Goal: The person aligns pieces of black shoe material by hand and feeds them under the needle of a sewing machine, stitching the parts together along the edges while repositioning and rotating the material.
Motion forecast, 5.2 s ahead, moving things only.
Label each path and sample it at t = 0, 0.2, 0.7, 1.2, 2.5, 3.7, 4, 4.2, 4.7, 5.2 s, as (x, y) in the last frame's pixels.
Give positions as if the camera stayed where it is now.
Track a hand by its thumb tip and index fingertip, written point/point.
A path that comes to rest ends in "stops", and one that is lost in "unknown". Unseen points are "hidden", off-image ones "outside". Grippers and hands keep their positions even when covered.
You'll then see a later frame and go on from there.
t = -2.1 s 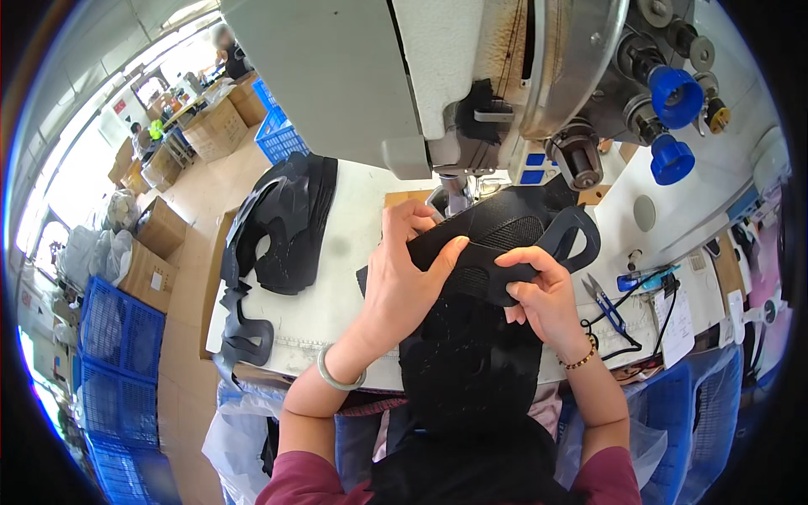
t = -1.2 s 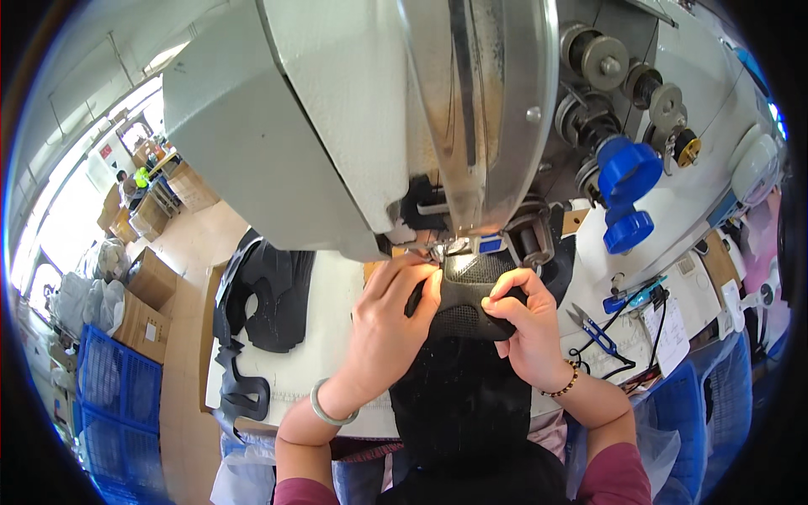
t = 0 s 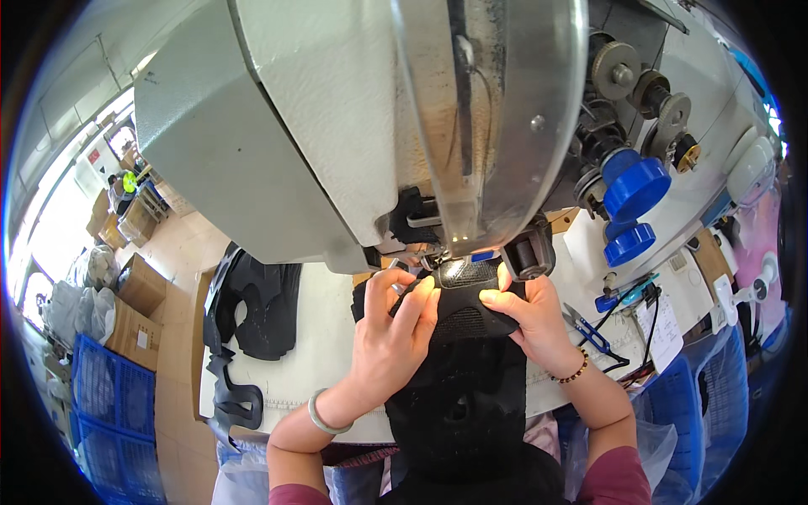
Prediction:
black shoe upper with mesh panels: (462, 303) (464, 303) (463, 304) (469, 294) (485, 321) (471, 319) (462, 324) (463, 321) (473, 331) (461, 334)
left hand: (427, 300)/(428, 285) (435, 308)/(432, 291) (432, 293)/(429, 280) (424, 332)/(443, 303) (520, 372)/(504, 351) (487, 356)/(471, 360) (412, 326)/(417, 351) (417, 320)/(413, 346) (416, 322)/(417, 351) (403, 314)/(405, 341)
right hand: (485, 293)/(503, 289) (483, 300)/(506, 294) (488, 292)/(494, 260) (465, 316)/(488, 320) (529, 330)/(538, 318) (518, 319)/(503, 305) (520, 321)/(511, 309) (518, 314)/(513, 306) (524, 329)/(513, 315) (509, 339)/(504, 331)

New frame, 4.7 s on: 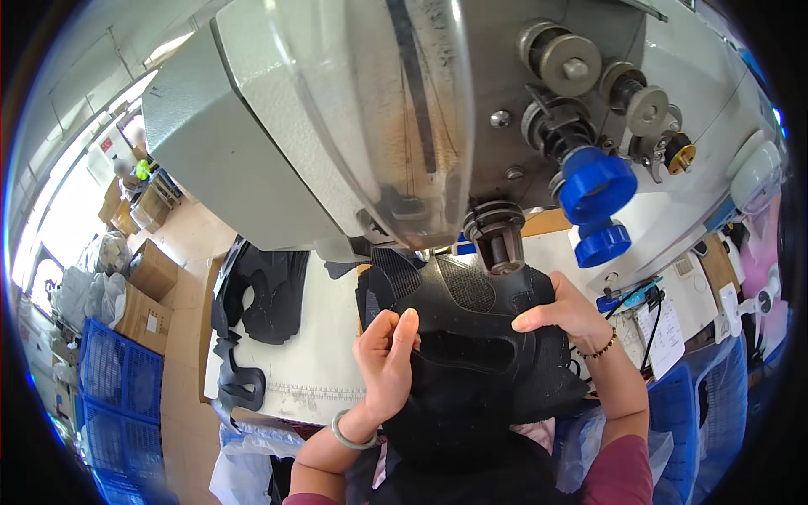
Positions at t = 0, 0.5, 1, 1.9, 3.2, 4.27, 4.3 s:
black shoe upper with mesh panels: (465, 322) (453, 324) (446, 318) (441, 302) (439, 284) (441, 303) (441, 304)
left hand: (409, 310)/(410, 339) (397, 302)/(398, 328) (392, 286)/(393, 312) (392, 257)/(378, 276) (410, 308)/(411, 272) (402, 302)/(413, 273) (402, 302)/(413, 274)
right hand: (515, 323)/(506, 309) (500, 332)/(496, 324) (493, 329)/(496, 320) (476, 310)/(472, 295) (430, 286)/(426, 285) (432, 316)/(429, 335) (433, 316)/(431, 339)

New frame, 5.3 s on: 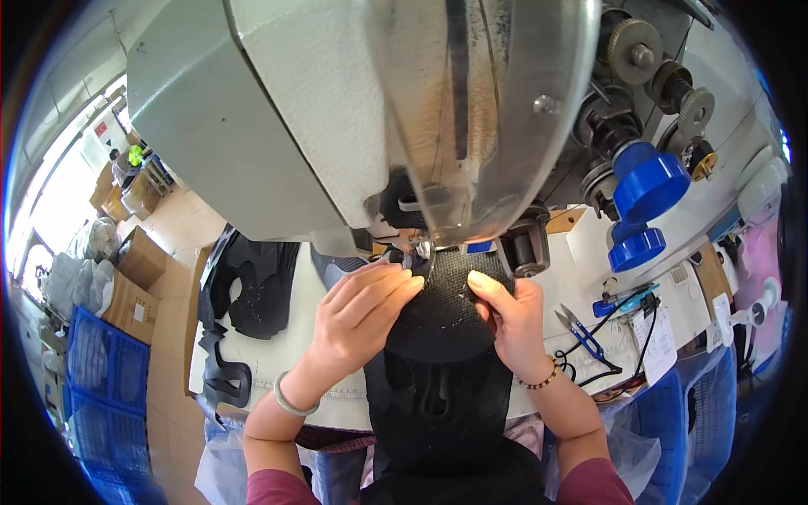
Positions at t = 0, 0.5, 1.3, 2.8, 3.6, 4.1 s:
black shoe upper with mesh panels: (439, 300) (437, 297) (432, 303) (434, 305) (439, 306) (423, 298)
left hand: (396, 303)/(412, 282) (391, 317)/(414, 285) (387, 308)/(405, 286) (405, 311)/(421, 275) (387, 308)/(421, 282) (401, 326)/(422, 307)
right hand: (476, 279)/(479, 304) (412, 338)/(403, 336) (436, 319)/(430, 315) (434, 331)/(421, 327) (483, 262)/(465, 268) (505, 296)/(517, 315)

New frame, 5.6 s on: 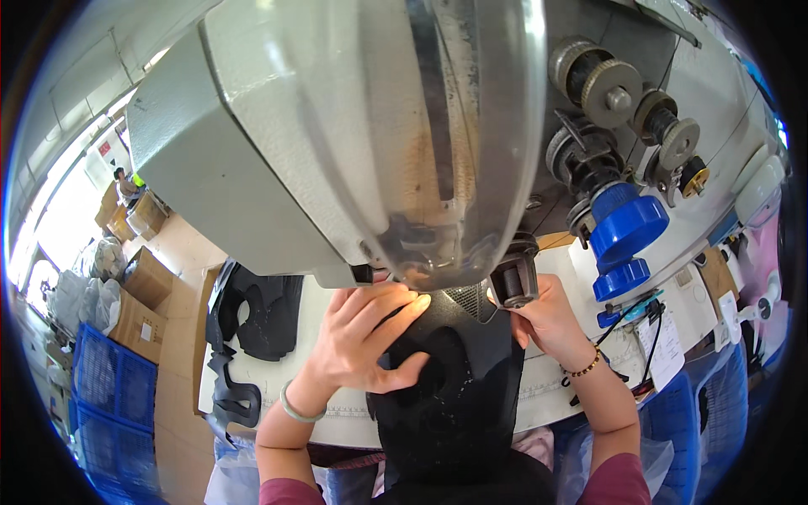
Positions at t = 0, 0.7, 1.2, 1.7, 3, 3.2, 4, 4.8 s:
black shoe upper with mesh panels: (448, 316) (460, 315) (454, 304) (489, 318) (448, 323) (441, 314) (447, 303) (445, 295)
left hand: (421, 342)/(424, 308) (422, 323)/(420, 310) (442, 383)/(445, 340) (429, 354)/(446, 332) (431, 346)/(444, 339) (433, 348)/(444, 341) (420, 325)/(438, 308) (443, 312)/(439, 296)
right hand: (498, 301)/(494, 303) (490, 304)/(487, 314) (474, 308)/(472, 327) (465, 338)/(461, 336) (494, 291)/(481, 279) (499, 291)/(481, 279) (496, 283)/(498, 265) (498, 278)/(502, 255)

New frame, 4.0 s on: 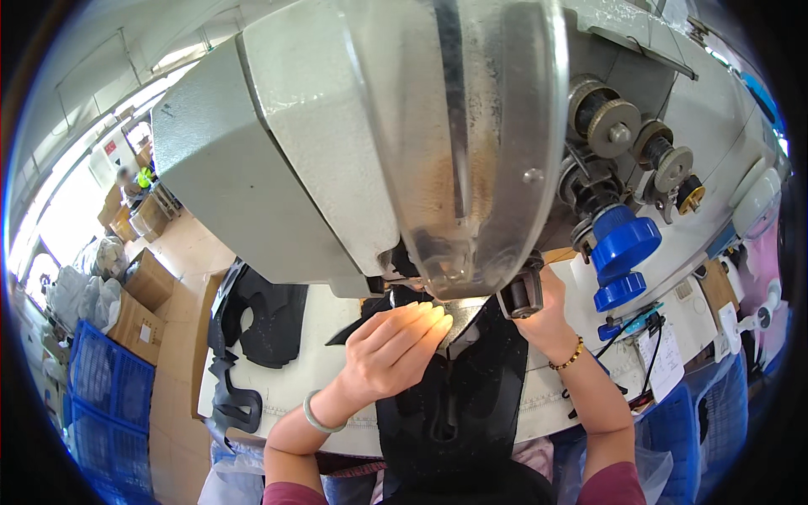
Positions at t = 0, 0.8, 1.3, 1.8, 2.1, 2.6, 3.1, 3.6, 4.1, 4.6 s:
black shoe upper with mesh panels: (452, 313) (449, 306) (453, 304) (461, 313) (461, 314) (457, 304) (454, 312) (256, 194) (258, 292) (261, 313)
black shoe upper with mesh panels: (452, 398) (452, 398) (452, 398) (452, 398) (452, 398) (452, 398) (452, 398) (452, 398) (438, 392) (400, 389)
left hand: (423, 336)/(441, 320) (446, 323)/(442, 308) (441, 321)/(442, 307) (429, 321)/(437, 309) (427, 309)/(420, 298) (417, 299)/(416, 292) (391, 236)/(389, 219) (235, 178)/(244, 185) (255, 286)/(238, 289) (329, 364)/(336, 343)
right hand: (498, 297)/(499, 279) (500, 291)/(503, 269) (521, 305)/(512, 295) (496, 346)/(486, 331) (487, 343)/(479, 326) (494, 333)/(473, 310) (508, 337)/(499, 325) (550, 284)/(553, 268) (427, 402)/(449, 356) (412, 370)/(426, 379)

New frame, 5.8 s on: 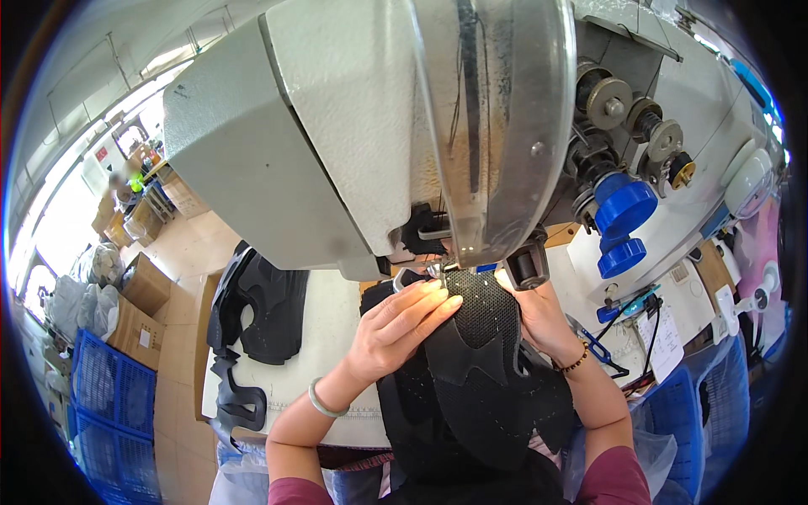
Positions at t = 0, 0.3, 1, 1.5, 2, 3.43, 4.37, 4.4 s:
black shoe upper with mesh panels: (473, 353) (473, 353) (475, 354) (473, 350) (477, 346) (469, 317) (458, 298) (458, 298)
left hand: (427, 325)/(454, 301) (425, 326)/(453, 301) (428, 336)/(456, 317) (446, 345)/(463, 340) (437, 333)/(456, 314) (439, 332)/(433, 316) (417, 305)/(419, 283) (418, 303)/(418, 281)
right hand: (502, 271)/(494, 280) (503, 274)/(493, 287) (493, 320)/(483, 301) (499, 308)/(483, 292) (501, 291)/(488, 275) (495, 302)/(502, 272) (483, 327)/(473, 313) (481, 325)/(473, 313)

